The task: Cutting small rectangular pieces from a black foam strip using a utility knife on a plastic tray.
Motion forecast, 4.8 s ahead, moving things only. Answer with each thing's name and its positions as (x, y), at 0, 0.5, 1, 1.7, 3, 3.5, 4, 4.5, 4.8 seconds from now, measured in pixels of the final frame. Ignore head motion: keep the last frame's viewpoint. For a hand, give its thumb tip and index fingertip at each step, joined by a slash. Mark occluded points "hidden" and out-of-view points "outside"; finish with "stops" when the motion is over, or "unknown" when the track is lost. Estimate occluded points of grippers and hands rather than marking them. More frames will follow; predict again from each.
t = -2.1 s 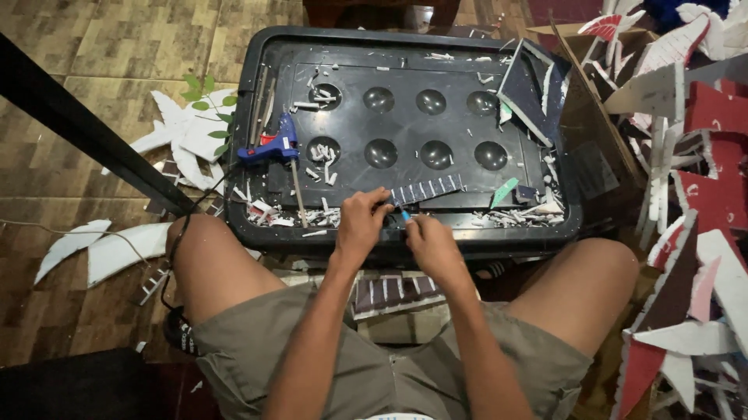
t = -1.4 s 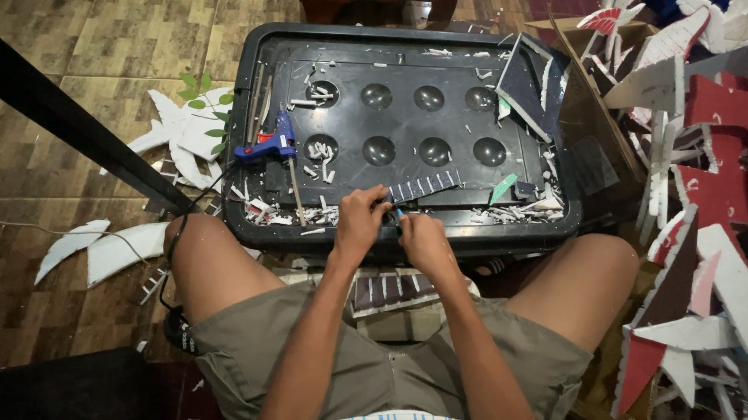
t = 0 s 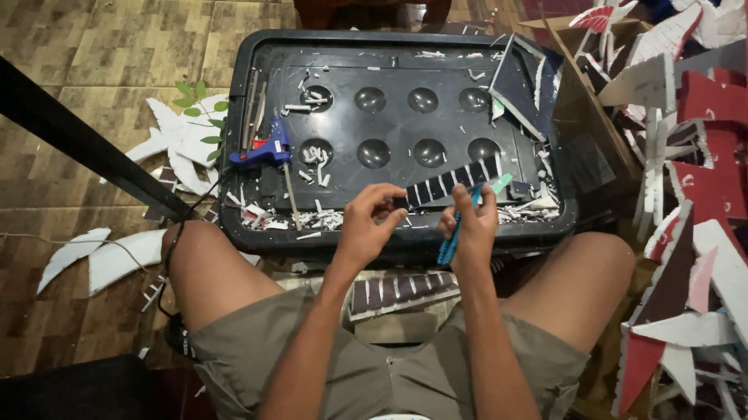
black foam strip with white stripes: (449, 184) (446, 191) (442, 191) (402, 199) (405, 187) stops
blue utility knife: (460, 222) (454, 227) (451, 226) (422, 226) (422, 228) stops
left hand: (406, 211)/(405, 195) (406, 217)/(408, 198) (405, 221)/(400, 218) (373, 212)/(375, 180) (376, 204)/(373, 188) stops
right hand: (459, 186)/(472, 189) (445, 191)/(467, 199) (439, 192)/(460, 201) (410, 222)/(414, 221) (401, 226)/(411, 214) (399, 228)/(405, 217) (404, 234)/(409, 222) stops

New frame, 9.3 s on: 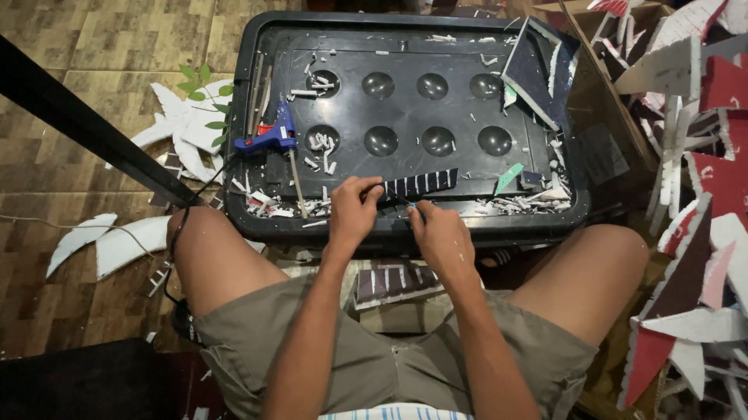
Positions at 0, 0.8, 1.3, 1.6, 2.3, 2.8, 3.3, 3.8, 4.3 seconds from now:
black foam strip with white stripes: (415, 184) (415, 184) (415, 184) (415, 184) (415, 185) (415, 185) (413, 183) (435, 184) (420, 187)
blue utility knife: (430, 220) (430, 222) (431, 221) (426, 222) (424, 225) (425, 226) (437, 207) (458, 205) (444, 205)
left hand: (380, 188)/(382, 182) (380, 188)/(382, 182) (380, 188)/(382, 182) (380, 188)/(382, 182) (379, 188)/(380, 182) (380, 189)/(382, 184) (380, 190)/(381, 185) (399, 197)/(394, 184) (395, 207)/(393, 193)
right hand: (411, 212)/(413, 215) (410, 213)/(412, 215) (411, 213)/(414, 218) (411, 214)/(414, 219) (409, 218)/(411, 225) (409, 220)/(413, 228) (418, 200)/(426, 208) (439, 186)/(452, 186) (415, 197)/(435, 197)

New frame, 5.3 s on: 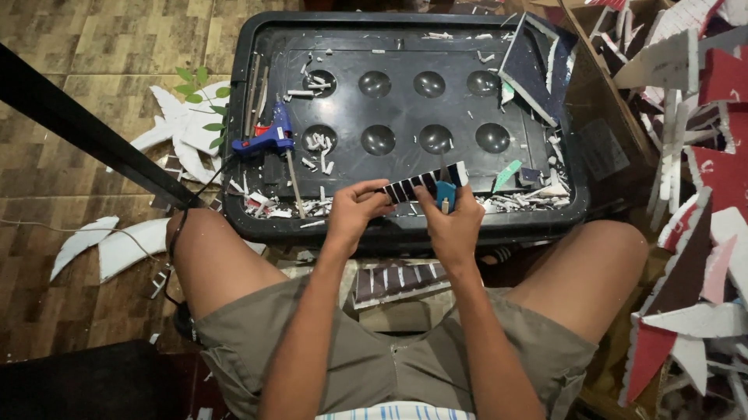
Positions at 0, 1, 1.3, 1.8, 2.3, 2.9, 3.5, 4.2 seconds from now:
black foam strip with white stripes: (423, 184) (436, 183) (431, 184) (438, 182) (430, 190) (443, 171) (439, 126) (440, 108)
blue utility knife: (445, 199) (461, 202) (457, 198) (466, 199) (462, 203) (483, 176) (466, 132) (474, 147)
left hand: (388, 198)/(386, 181) (397, 204)/(400, 191) (395, 215)/(392, 209) (396, 208)/(398, 195) (368, 235)/(361, 235) (205, 202)/(210, 196) (289, 165)/(264, 170) (392, 117)/(401, 117)
right hand: (415, 191)/(435, 193) (434, 184)/(452, 202) (428, 185)/(449, 202) (438, 183)/(455, 196) (438, 191)/(452, 199) (458, 166)/(474, 160) (450, 120)/(462, 125) (452, 142)/(467, 139)

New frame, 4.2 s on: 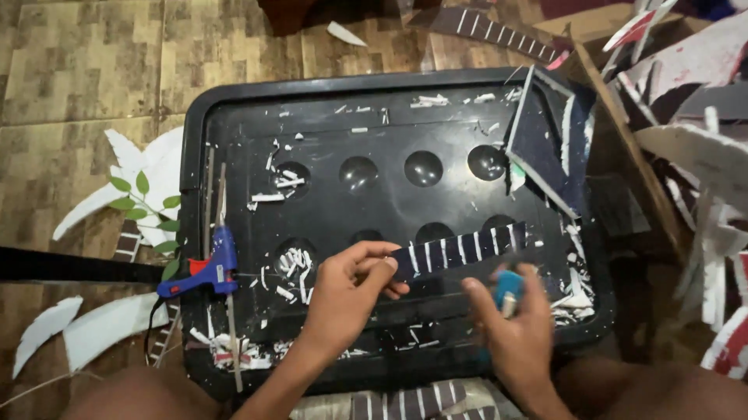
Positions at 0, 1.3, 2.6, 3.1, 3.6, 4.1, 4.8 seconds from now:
black foam strip with white stripes: (456, 251) (453, 265) (455, 274) (468, 280) (482, 305) (483, 291) (482, 268)
blue utility knife: (504, 297) (531, 283) (538, 282) (543, 275) (544, 275) (557, 274) (576, 273)
left hand: (390, 266)/(402, 256) (401, 285)/(400, 262) (369, 281)/(406, 269) (396, 299)/(408, 289) (447, 348)/(443, 338) (440, 345)/(435, 323) (425, 296)/(412, 258)
right hand: (472, 289)/(493, 279) (498, 268)/(513, 257) (506, 265)/(516, 252) (510, 262)/(515, 246) (510, 265)/(505, 248) (522, 258)/(526, 242) (547, 250)/(555, 236)

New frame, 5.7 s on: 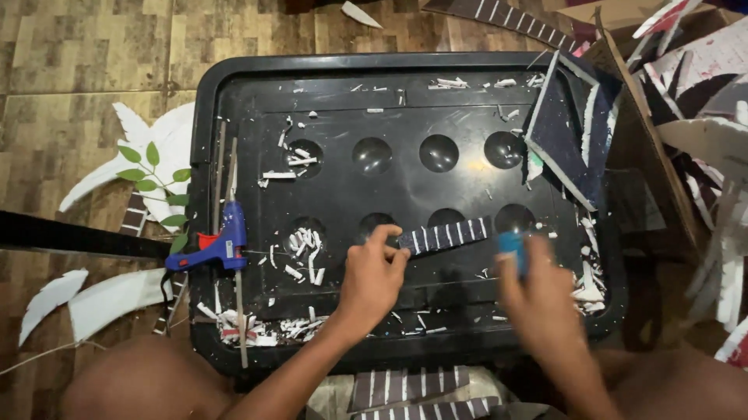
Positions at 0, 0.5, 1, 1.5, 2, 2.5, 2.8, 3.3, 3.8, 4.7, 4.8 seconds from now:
blue utility knife: (512, 253) (439, 290) (433, 289) (431, 286) (428, 279) (433, 284) (434, 286) (438, 294) (442, 309) (429, 286) (429, 285)
right hand: (508, 259)/(515, 249) (427, 287)/(429, 280) (421, 289)/(424, 283) (422, 284)/(425, 285) (423, 283)/(429, 283) (429, 287)/(438, 291) (430, 291)/(438, 294) (436, 304)/(444, 308) (443, 323)/(454, 327) (427, 290)/(425, 291) (428, 291)/(424, 290)

